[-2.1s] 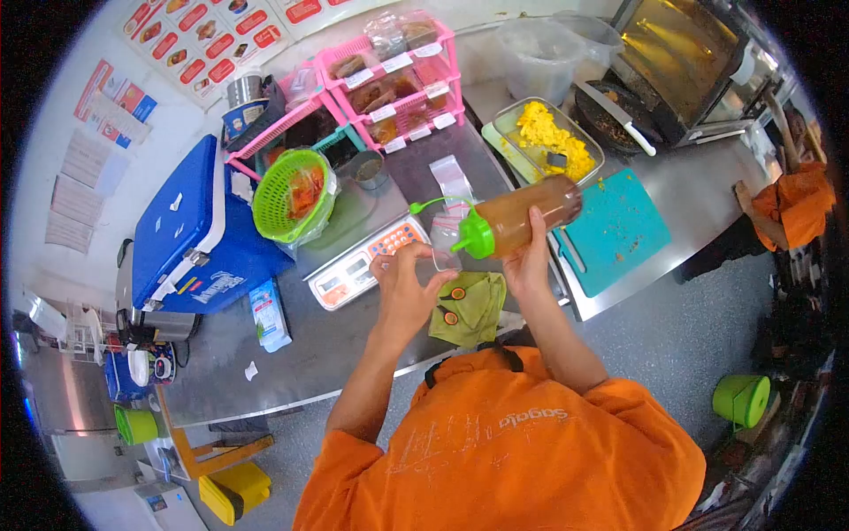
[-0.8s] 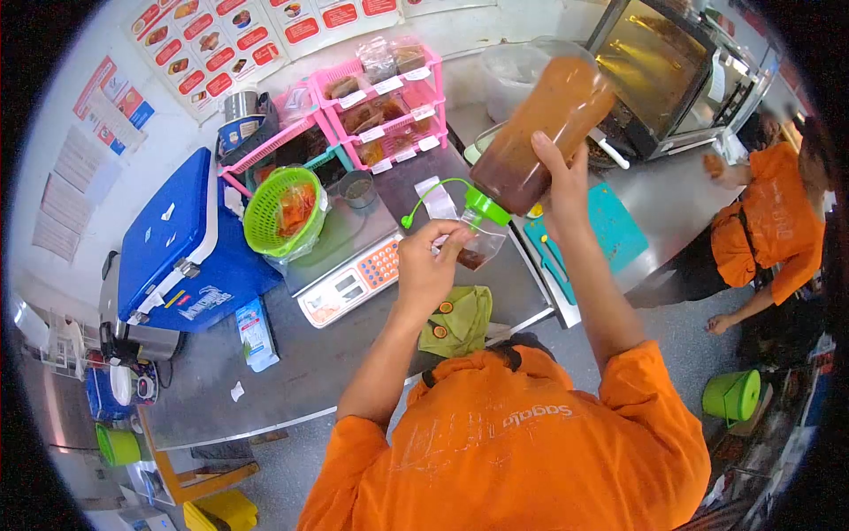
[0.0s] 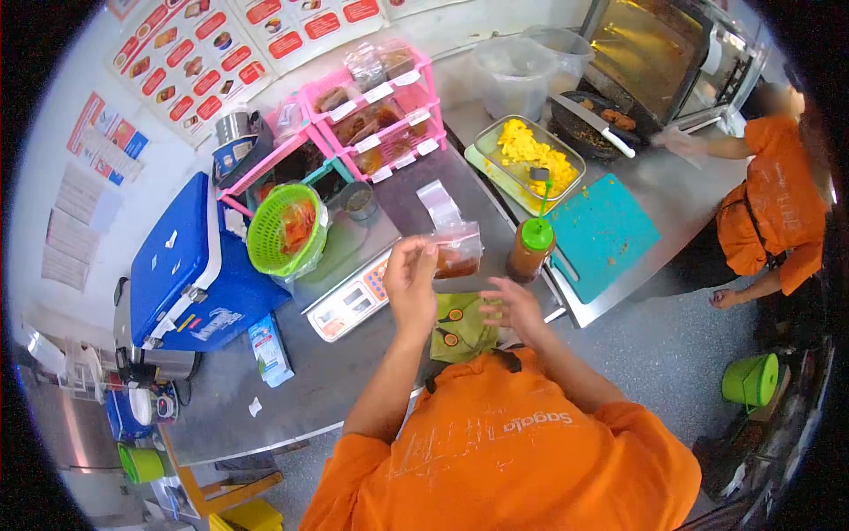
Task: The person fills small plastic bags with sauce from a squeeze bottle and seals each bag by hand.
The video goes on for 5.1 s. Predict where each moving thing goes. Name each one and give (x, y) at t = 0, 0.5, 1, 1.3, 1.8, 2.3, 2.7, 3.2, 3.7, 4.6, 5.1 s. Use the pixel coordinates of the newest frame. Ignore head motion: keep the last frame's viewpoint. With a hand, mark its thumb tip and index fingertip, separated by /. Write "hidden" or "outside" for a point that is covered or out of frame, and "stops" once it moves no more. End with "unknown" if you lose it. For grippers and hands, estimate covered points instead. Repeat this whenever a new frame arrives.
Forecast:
small clear zip bag: (455, 256) (464, 261) (442, 262) (401, 230) (354, 194) (358, 189) (344, 92) (371, 68) (375, 63) hidden hidden
small clear zip bag: hidden hidden hidden hidden hidden hidden hidden hidden (450, 221) (530, 302) (610, 397)
left hand: (432, 247)/(430, 243) (450, 257)/(450, 255) (425, 247)/(422, 246) (357, 190)/(356, 190) (316, 177)/(320, 168) (345, 188)/(344, 179) (336, 77)/(335, 72) (362, 63)/(367, 60) (365, 55)/(362, 48) (511, 302)/(511, 299) (609, 405)/(605, 398)
right hand: (503, 281)/(490, 284) (474, 247)/(469, 245) (448, 246)/(442, 243) (456, 269)/(452, 262) (475, 307)/(471, 301) (460, 298)/(457, 291) (450, 249)/(449, 233) (456, 234)/(455, 229) (455, 221)/(455, 212) (549, 298)/(561, 285) (612, 403)/(608, 393)

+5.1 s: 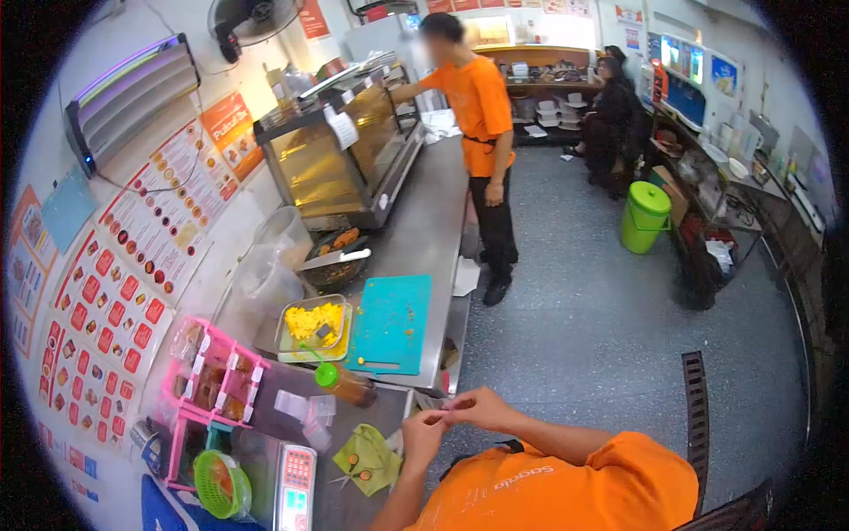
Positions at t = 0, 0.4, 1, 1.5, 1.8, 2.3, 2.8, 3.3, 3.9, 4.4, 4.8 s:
sauce squeeze bottle with green cap: (345, 385) (345, 385) (345, 385) (345, 385) (345, 385) (336, 383) (268, 368) (243, 373) (277, 371) (351, 382) (347, 384)
small clear zip bag: (446, 410) (550, 413) (538, 416) (438, 450) (369, 458) (309, 461) (272, 441) (291, 442) (297, 432) (281, 437) (301, 443)
left hand: (449, 415)/(446, 414) (555, 420)/(552, 421) (539, 426)/(534, 435) (418, 465)/(417, 459) (368, 461)/(353, 449) (315, 458)/(295, 454) (273, 435)/(256, 435) (279, 437)/(271, 435) (279, 433)/(282, 434) (264, 440)/(265, 438) (281, 447)/(281, 444)
right hand: (447, 412)/(446, 409) (558, 414)/(550, 417) (548, 422)/(544, 416) (447, 452)/(440, 447) (362, 457)/(364, 460) (350, 371)/(339, 383) (271, 365)/(277, 344) (245, 389)/(246, 341) (270, 363)/(286, 346) (362, 383)/(346, 394) (297, 433)/(295, 430)

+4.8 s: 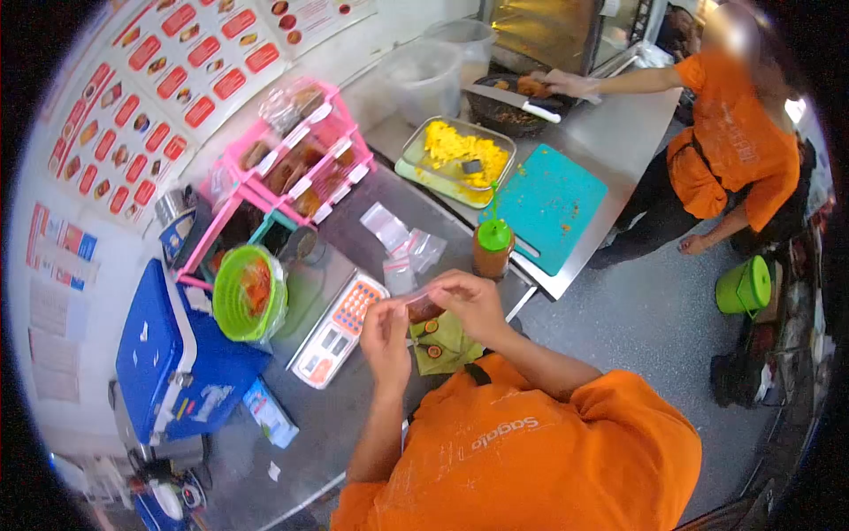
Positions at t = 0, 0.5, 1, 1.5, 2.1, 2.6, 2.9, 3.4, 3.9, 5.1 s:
small clear zip bag: (423, 307) (427, 308) (325, 253) (296, 238) (300, 233) (278, 126) (288, 111) stops
left hand: (401, 308)/(399, 301) (422, 305)/(419, 303) (314, 255)/(314, 255) (260, 236)/(258, 221) (293, 235)/(288, 215) (264, 122)/(268, 122) (281, 112)/(285, 111) (285, 113)/(280, 106) (277, 107)/(273, 99) (277, 108)/(273, 108)
right hand: (433, 296)/(430, 289) (432, 304)/(430, 300) (444, 300)/(441, 298) (442, 319)/(440, 315) (424, 276)/(426, 267) (436, 246)/(439, 233) (439, 243)/(441, 237) (438, 242)/(442, 232) (377, 208)/(378, 193) (423, 242)/(430, 223)

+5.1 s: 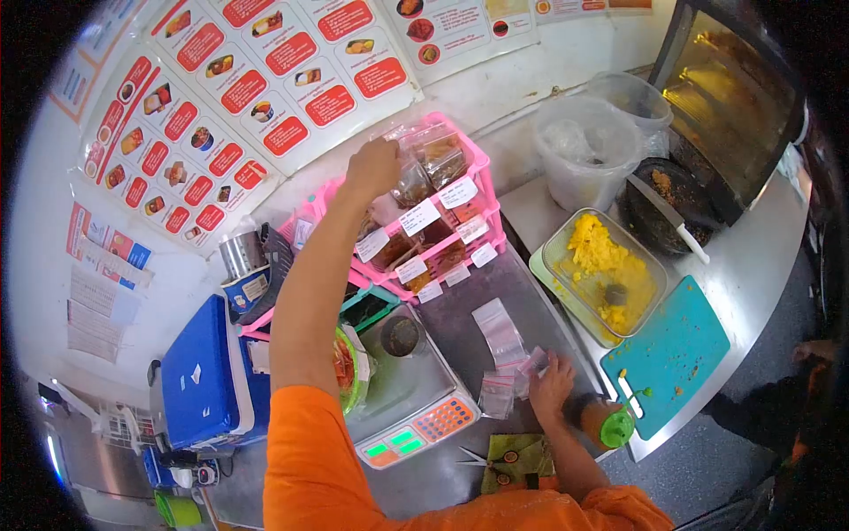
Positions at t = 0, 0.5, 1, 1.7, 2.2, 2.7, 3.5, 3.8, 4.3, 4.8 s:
small clear zip bag: (535, 364) (534, 365) (537, 362) outside outside hidden (669, 520) (644, 506) (620, 515) (562, 506)
left hand: (396, 159)/(391, 156) (401, 182)/(395, 174) (494, 299)/(489, 284) (580, 520)/(584, 515) outside unknown
right hand: (537, 373)/(551, 355) (546, 368)/(550, 364) (555, 365)/(555, 354) outside/(600, 527) outside unknown

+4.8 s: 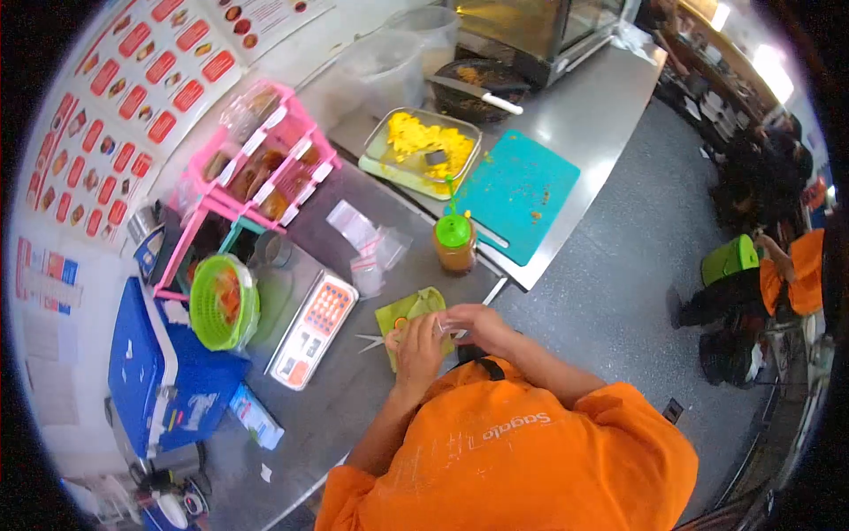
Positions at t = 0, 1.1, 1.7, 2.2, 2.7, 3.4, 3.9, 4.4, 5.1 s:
sauce squeeze bottle with green cap: (455, 243) (419, 169) (411, 156) (433, 220) (464, 251) stops
small clear zip bag: (448, 327) (362, 295) (384, 282) (388, 294) (398, 305) (429, 324) (406, 325) (360, 301) (258, 245)
left hand: (442, 334)/(433, 312) (377, 292)/(360, 281) (367, 280)/(357, 273) (383, 295)/(382, 295) (383, 312)/(380, 307) (413, 331)/(408, 325) (399, 326)/(390, 322) (341, 301)/(341, 299) (229, 233)/(221, 227)
right hand: (451, 312)/(440, 316) (399, 202)/(440, 141) (372, 226)/(431, 125) (433, 212)/(431, 212) (481, 267)/(452, 272) (439, 320)/(434, 320) (410, 327)/(410, 325) (374, 293)/(373, 291) (408, 319)/(404, 313)

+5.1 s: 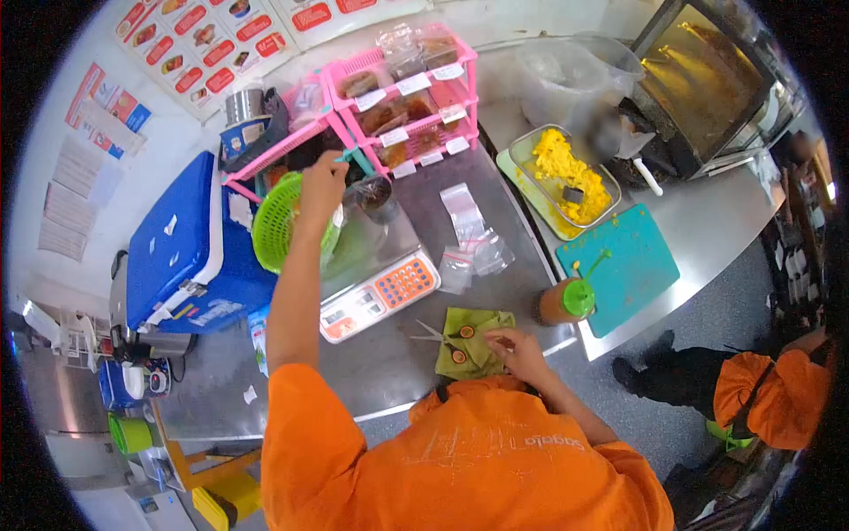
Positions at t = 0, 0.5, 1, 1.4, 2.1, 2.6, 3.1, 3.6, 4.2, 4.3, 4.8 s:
small clear zip bag: (373, 192) (375, 191) (392, 76) (416, 55) hidden hidden hidden hidden hidden hidden hidden
small clear zip bag: hidden hidden hidden (487, 248) (487, 247) (480, 272) (558, 356) (601, 457) (539, 493) (534, 486) (544, 429)
left hand: (346, 165)/(339, 154) (364, 189)/(360, 175) (373, 66)/(375, 57) (406, 49)/(409, 46) (454, 97)/(453, 90) (476, 279)/(480, 270) (543, 347)/(546, 344) (595, 468)/(593, 462) (531, 496)/(530, 489) (526, 494)/(525, 487) (546, 442)/(536, 436)
right hand: (491, 344)/(488, 336) (490, 354)/(488, 342) (477, 285)/(481, 271) (494, 259)/(507, 243) (502, 250)/(507, 250) (493, 282)/(498, 271) (573, 367)/(585, 357) (596, 471)/(596, 460) (535, 504)/(532, 500) (527, 495)/(526, 492) (539, 433)/(540, 426)

